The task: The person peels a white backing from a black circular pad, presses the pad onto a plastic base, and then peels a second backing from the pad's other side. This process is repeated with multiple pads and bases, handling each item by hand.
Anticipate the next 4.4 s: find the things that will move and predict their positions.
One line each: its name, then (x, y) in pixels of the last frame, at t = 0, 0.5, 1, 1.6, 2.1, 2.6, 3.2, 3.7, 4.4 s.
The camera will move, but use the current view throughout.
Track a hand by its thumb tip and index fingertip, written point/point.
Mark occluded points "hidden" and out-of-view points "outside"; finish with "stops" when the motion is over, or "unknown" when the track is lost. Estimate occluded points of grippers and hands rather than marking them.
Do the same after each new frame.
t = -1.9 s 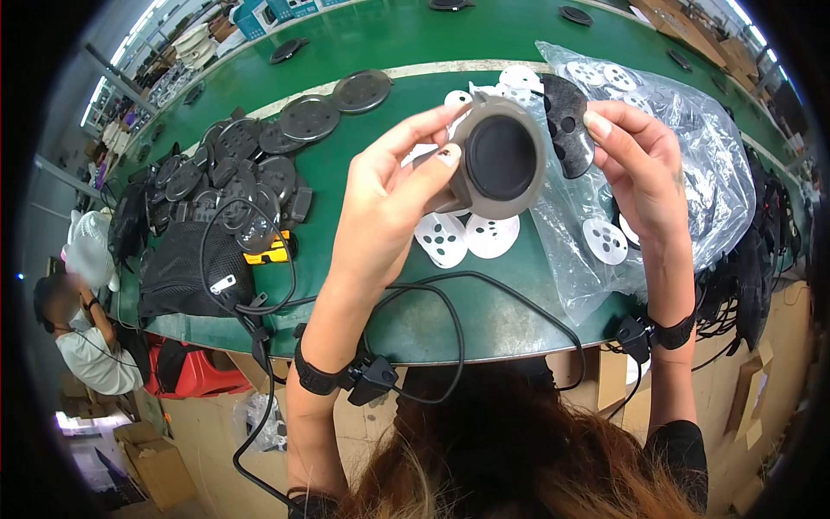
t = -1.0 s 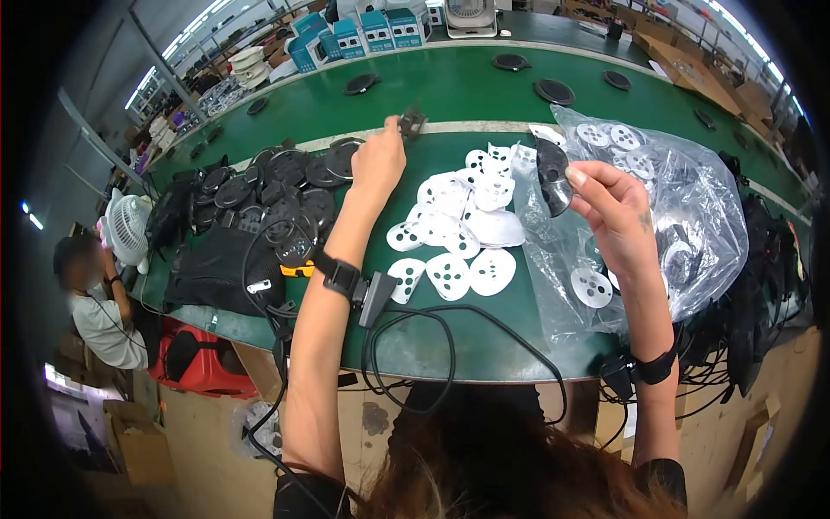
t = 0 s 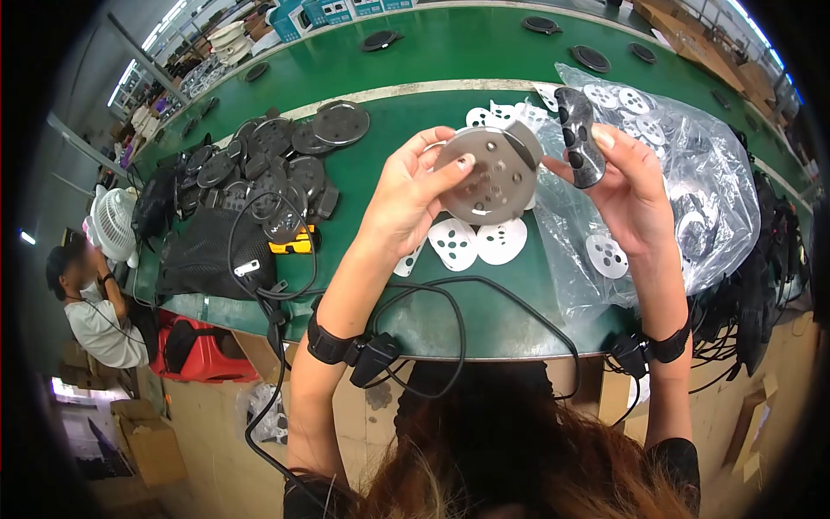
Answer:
black circular pad: (580, 136) (546, 157) (561, 141) (555, 164) (543, 178) (537, 179) (527, 174) (526, 171) (492, 155)
translucent gray plastic base: (488, 174) (484, 159) (501, 176) (506, 162) (509, 183) (505, 185) (501, 182) (519, 169) (485, 162)
left hand: (469, 165)/(469, 136) (460, 161)/(472, 139) (463, 148)/(482, 139) (484, 181)/(475, 124) (494, 201)/(498, 148) (494, 198)/(495, 148) (491, 192)/(489, 144) (493, 182)/(499, 142) (373, 139)/(349, 117)
right hand: (607, 137)/(579, 133) (573, 154)/(553, 149) (590, 143)/(570, 137) (583, 161)/(574, 152) (568, 173)/(561, 167) (562, 171)/(557, 164) (550, 175)/(548, 164) (525, 196)/(551, 122) (550, 150)/(532, 164)

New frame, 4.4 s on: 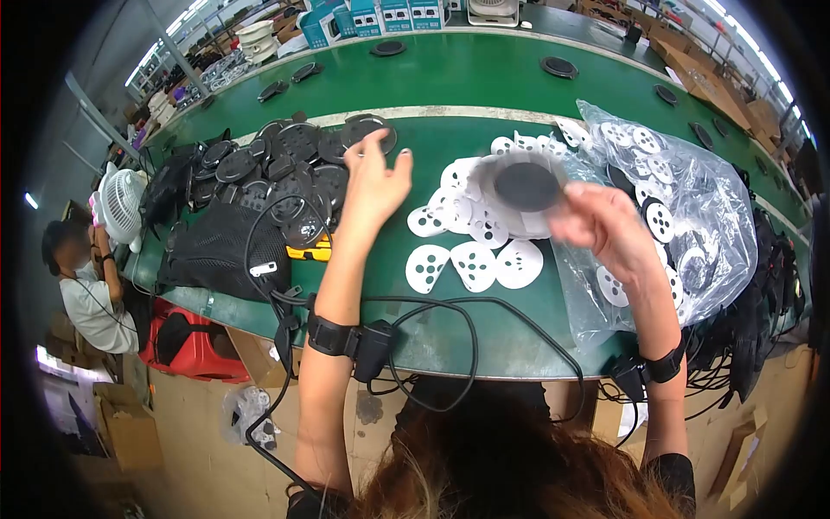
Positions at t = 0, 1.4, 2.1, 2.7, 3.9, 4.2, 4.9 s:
black circular pad: (527, 186) (516, 25) (516, 25) hidden hidden hidden hidden
translucent gray plastic base: (520, 191) (516, 28) (516, 28) hidden hidden hidden hidden
translucent gray plastic base: (367, 134) (394, 132) (549, 156) (524, 185) (512, 314) (506, 318) (520, 314)
left hand: (405, 156)/(382, 131) (376, 115)/(379, 104) (518, 202)/(534, 176) (493, 178)/(509, 164) (539, 233)/(545, 239) (535, 239)/(541, 244) (535, 245)/(529, 245)
right hand: (577, 185)/(558, 197) (589, 185)/(560, 193) (568, 206)/(548, 175) (648, 217)/(662, 202) (567, 238)/(564, 220) (566, 246)/(563, 230) (564, 249)/(562, 237)

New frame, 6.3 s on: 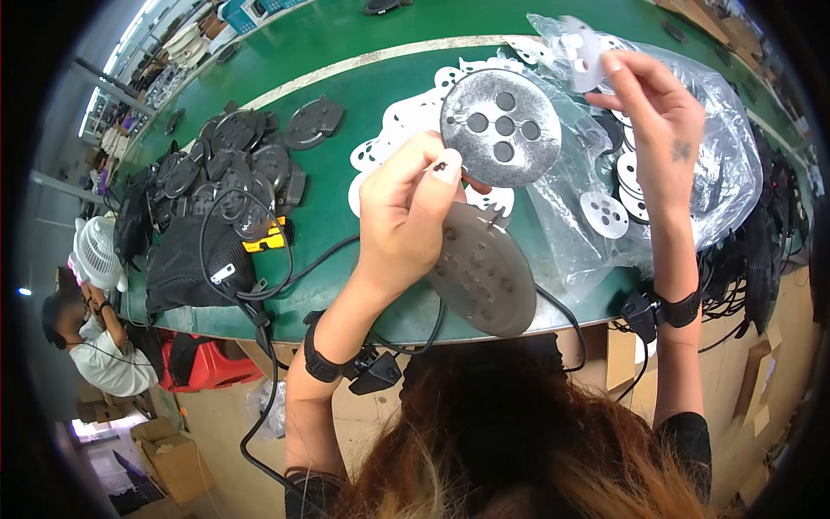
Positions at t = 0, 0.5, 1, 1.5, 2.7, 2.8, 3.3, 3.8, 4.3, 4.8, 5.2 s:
translucent gray plastic base: (482, 271) (464, 243) (481, 235) (485, 259) (473, 131) (472, 129) (469, 147) (462, 151) (481, 128) (503, 216) outside
black circular pad: (502, 127) (485, 112) (522, 96) (525, 88) (545, 93) (537, 98) (499, 127) (487, 130) (488, 130) (505, 210) outside
left hand: (452, 158)/(459, 187) (448, 133)/(470, 163) (468, 143)/(481, 129) (474, 159)/(496, 133) (448, 149)/(451, 107) (452, 150)/(450, 106) (474, 165)/(458, 117) (467, 159)/(469, 126) (461, 144)/(462, 102) (451, 170)/(440, 114) (398, 152)/(360, 111)
right hand: (610, 68)/(602, 54) (533, 168)/(526, 153) (570, 113)/(571, 94) (530, 138)/(566, 76) (590, 95)/(572, 82) (582, 99)/(570, 90) (550, 128)/(543, 119) (535, 137)/(533, 124) (511, 145)/(540, 69) (527, 180)/(500, 174) (596, 48)/(577, 39)

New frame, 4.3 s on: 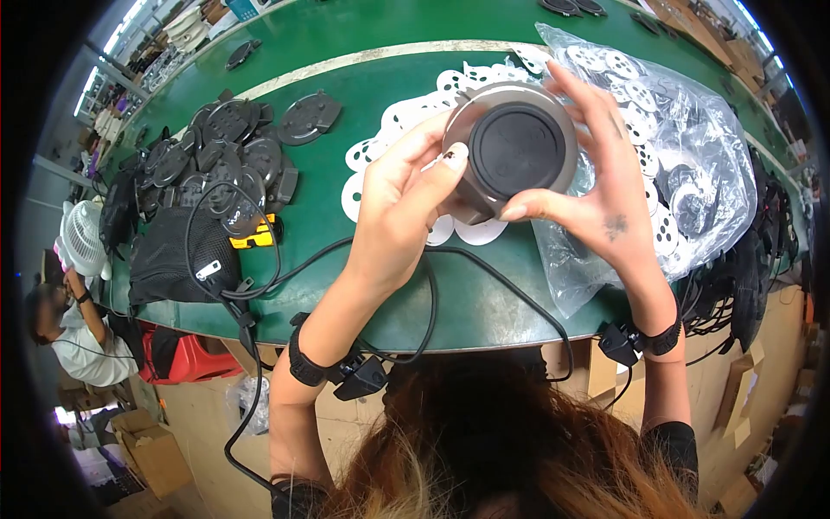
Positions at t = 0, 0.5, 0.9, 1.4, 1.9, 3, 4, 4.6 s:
translucent gray plastic base: (510, 148) (513, 235) outside stops
black circular pad: (516, 151) (515, 230) outside stops
white-backed circular pad: hidden hidden hidden (630, 126) (629, 154) hidden hidden hidden
clear plastic bag of pads: (659, 156) (659, 156) (659, 156) (659, 156) (659, 156) (636, 168) stops
left hand: (472, 156)/(473, 111) (454, 179)/(445, 119) (398, 155)/(361, 109) (345, 149)/(317, 118) (350, 153)/(318, 118) (352, 155)/(320, 119) (359, 160)/(326, 120) unknown
right hand: (520, 159)/(558, 85) (531, 195)/(502, 185) (611, 67)/(590, 54) (614, 150)/(635, 118) (639, 138)/(640, 141) (671, 159)/(683, 131) (669, 222)/(679, 182) (673, 171)/(690, 186)

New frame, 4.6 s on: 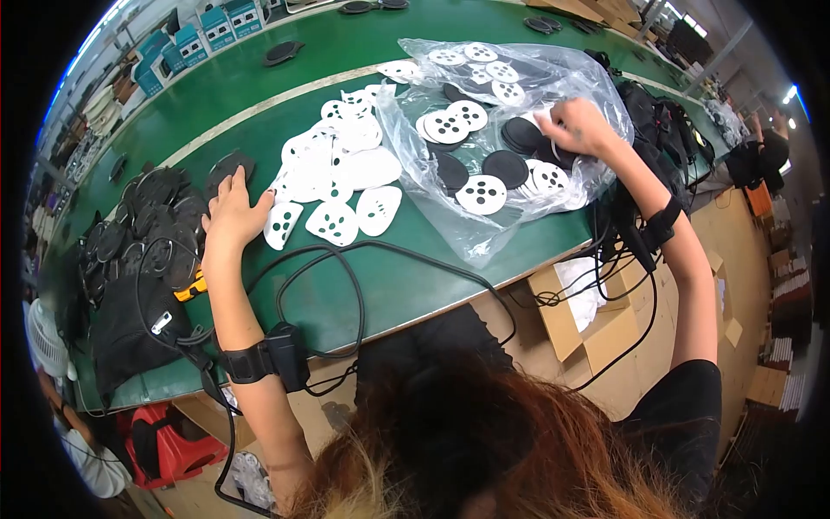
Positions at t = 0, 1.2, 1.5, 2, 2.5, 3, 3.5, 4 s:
translucent gray plastic base: (230, 171) (230, 171) (230, 171) (230, 171) (230, 171) (239, 173) (226, 145) (333, 135)
black circular pad: hidden hidden hidden hidden hidden (406, 58) (380, 94) (359, 122)
stack of white-backed pads: (545, 178) (531, 181) (534, 171) (558, 112) (439, 123) (402, 116) hidden hidden
right hand: (539, 119)/(563, 127) (534, 206)/(522, 152) (538, 194)/(531, 149) (534, 125)/(555, 93) (453, 143)/(453, 99) (415, 52)/(394, 45) (390, 77)/(368, 83) (394, 131)/(359, 109)

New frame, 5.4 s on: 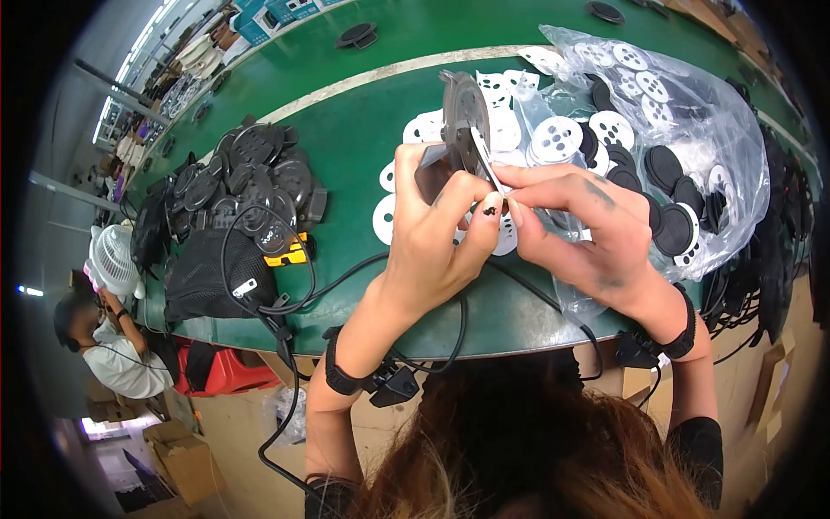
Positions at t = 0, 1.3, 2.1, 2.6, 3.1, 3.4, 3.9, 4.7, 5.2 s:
translucent gray plastic base: (466, 126) (456, 124) (341, 86) (267, 104) (337, 97) (400, 102) (452, 112) (451, 159) (455, 182)
black circular pad: (485, 163) (486, 172) (429, 123) (350, 96) (431, 119) (484, 142) (516, 174) (547, 139) (534, 162)
white perforated backing paper: (490, 161) (491, 170) (535, 90) (476, 165) hidden hidden hidden hidden hidden
left hand: (492, 201)/(490, 199) (490, 211)/(489, 198) (371, 152)/(382, 165) (310, 140)/(333, 140) (370, 161)/(403, 168) (411, 171)/(445, 186) (449, 189)/(473, 212) (415, 170)/(389, 93) (444, 193)/(438, 109)
right hand: (520, 213)/(525, 193) (517, 206)/(510, 183) (595, 88)/(576, 86) (497, 161)/(500, 165) (529, 126)/(475, 86) (486, 244)/(478, 63) (580, 256)/(466, 130) (576, 129)/(569, 124) (561, 149)/(555, 143)

